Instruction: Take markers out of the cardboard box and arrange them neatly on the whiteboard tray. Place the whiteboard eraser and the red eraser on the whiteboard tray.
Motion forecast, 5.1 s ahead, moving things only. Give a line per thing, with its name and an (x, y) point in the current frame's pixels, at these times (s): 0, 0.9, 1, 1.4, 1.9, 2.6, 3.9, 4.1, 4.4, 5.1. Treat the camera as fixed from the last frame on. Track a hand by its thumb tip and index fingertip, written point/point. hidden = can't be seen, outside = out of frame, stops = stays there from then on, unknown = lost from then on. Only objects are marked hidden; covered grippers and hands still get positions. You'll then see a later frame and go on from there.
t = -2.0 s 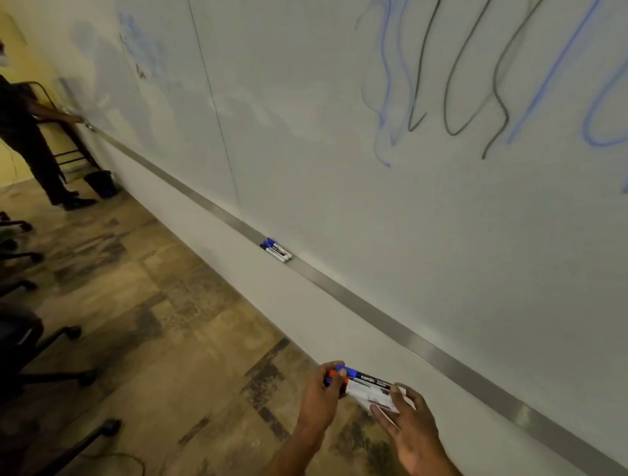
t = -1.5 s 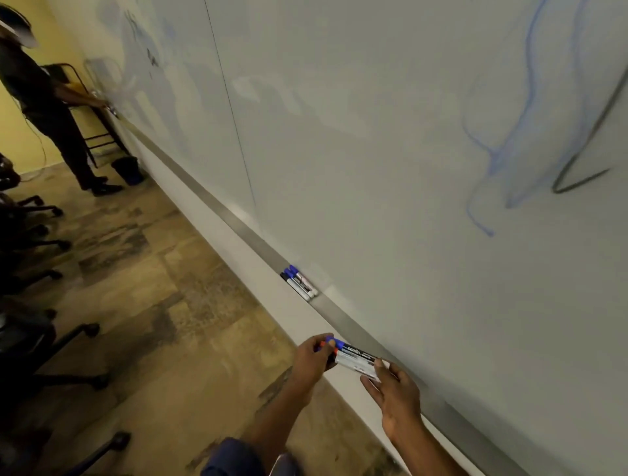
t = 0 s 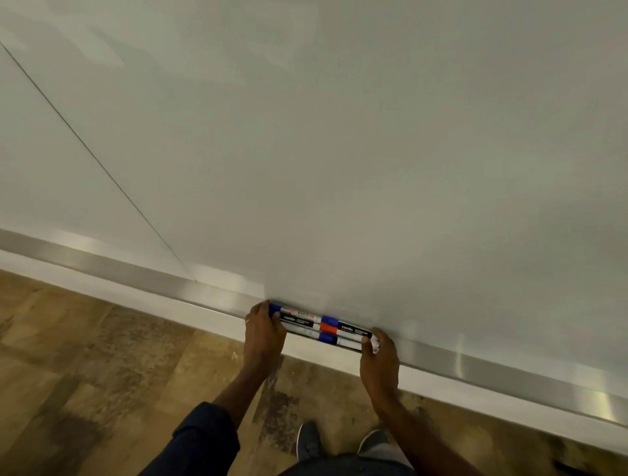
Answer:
white whiteboard eraser: hidden outside outside outside outside outside outside outside outside (474, 468)
left hand: (275, 314)/(277, 308) (443, 459)/(439, 416) outside/(475, 460) outside outside outside outside outside outside outside/(416, 453)
right hand: (366, 337)/(374, 328) outside/(517, 465) outside outside outside outside outside outside outside outside/(482, 431)

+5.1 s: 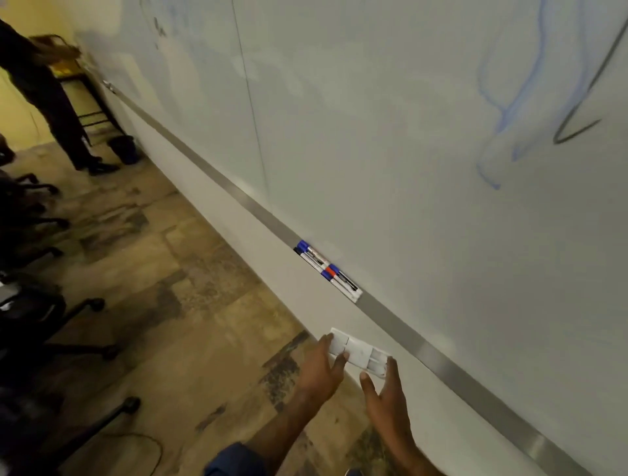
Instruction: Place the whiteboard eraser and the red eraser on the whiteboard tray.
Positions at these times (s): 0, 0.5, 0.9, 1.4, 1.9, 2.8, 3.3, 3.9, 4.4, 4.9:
white whiteboard eraser: (359, 353) (293, 261) (280, 225) (284, 225) (292, 234) stops
left hand: (344, 345)/(330, 329) (283, 252)/(275, 249) (271, 214)/(266, 212) (274, 220)/(275, 215) (281, 231)/(284, 220) (315, 322)/(331, 301) outside outside unknown
right hand: (359, 367)/(385, 351) (293, 269)/(315, 258) (270, 224)/(288, 222) (262, 224)/(277, 221) (266, 241)/(285, 236) (315, 328)/(350, 326) outside outside unknown

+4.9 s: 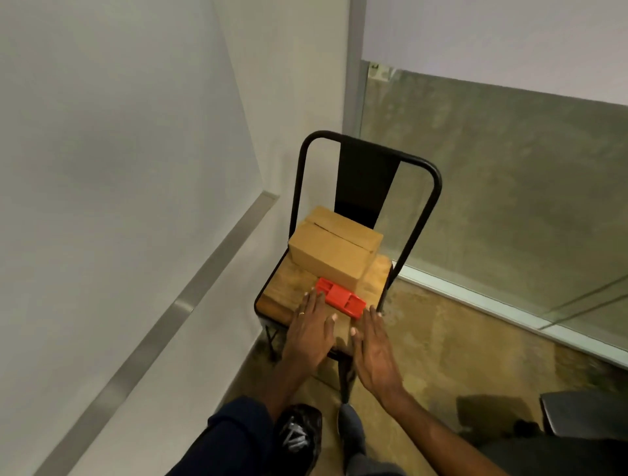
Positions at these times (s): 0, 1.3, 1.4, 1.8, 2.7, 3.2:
red eraser: (339, 297) (269, 355) (243, 384) outside outside outside
left hand: (333, 314)/(321, 291) (246, 370)/(242, 362) (223, 406)/(220, 397) outside outside outside
right hand: (354, 327)/(367, 306) (272, 380)/(280, 345) (249, 413)/(259, 370) outside outside outside

